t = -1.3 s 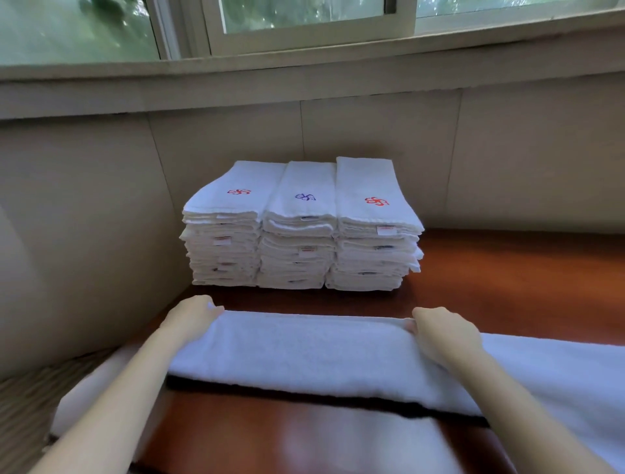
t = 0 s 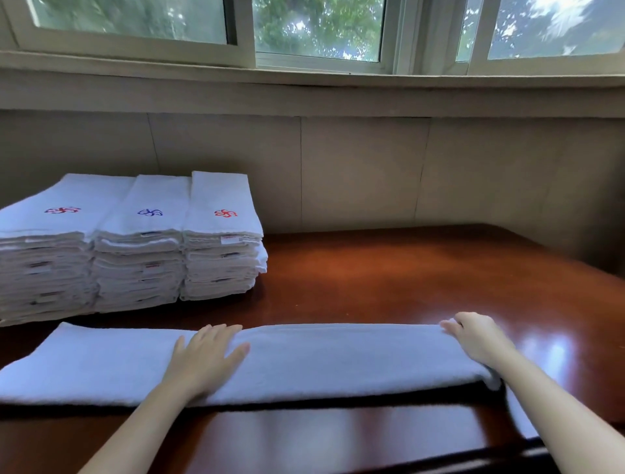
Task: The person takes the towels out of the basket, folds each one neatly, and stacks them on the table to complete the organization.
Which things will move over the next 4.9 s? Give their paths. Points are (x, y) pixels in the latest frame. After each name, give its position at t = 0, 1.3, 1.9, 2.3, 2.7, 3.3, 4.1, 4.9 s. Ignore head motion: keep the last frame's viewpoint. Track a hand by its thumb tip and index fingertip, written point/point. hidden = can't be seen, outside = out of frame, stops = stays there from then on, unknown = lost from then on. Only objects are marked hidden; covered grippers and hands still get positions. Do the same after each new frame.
white towel with blue pinwheel emblem: (269, 364) (283, 367) (269, 371) (334, 338) (377, 356) (367, 356) (351, 347) (275, 366)
left hand: (244, 340)/(240, 320) (88, 377)/(26, 362) (196, 362)/(212, 341) (242, 333)/(246, 308) (301, 345)/(270, 327) (288, 325)/(257, 325) (256, 325)/(230, 302) (262, 348)/(262, 317)
right hand: (445, 320)/(459, 338) (202, 366)/(212, 339) (240, 327)/(238, 331) (386, 279)/(392, 292) (461, 321)/(472, 327) (448, 300)/(455, 316) (351, 318)/(358, 322) (292, 340)/(302, 303)

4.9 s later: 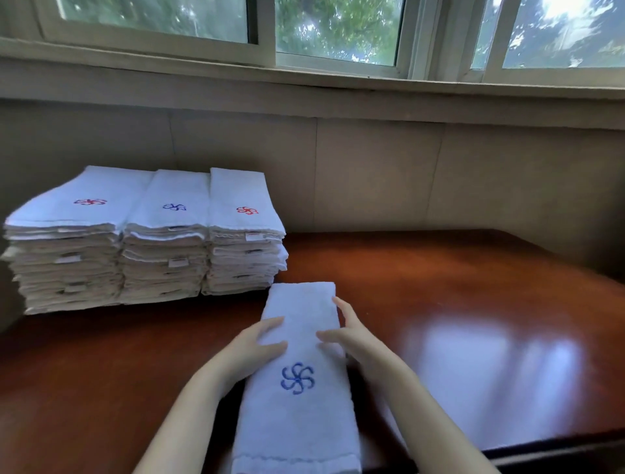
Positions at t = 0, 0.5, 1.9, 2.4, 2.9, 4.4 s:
white towel with blue pinwheel emblem: (299, 362) (286, 362) (103, 187) (96, 186) (89, 180) (110, 205)
left hand: (288, 344)/(285, 314) (276, 344)/(274, 304) (69, 190)/(40, 169) (64, 193)/(46, 184) (104, 189)/(111, 197) (91, 177)/(85, 175)
right hand: (316, 337)/(323, 301) (309, 351)/(303, 302) (132, 189)/(144, 174) (129, 189)/(126, 194) (184, 213)/(181, 212) (153, 167)/(157, 164)

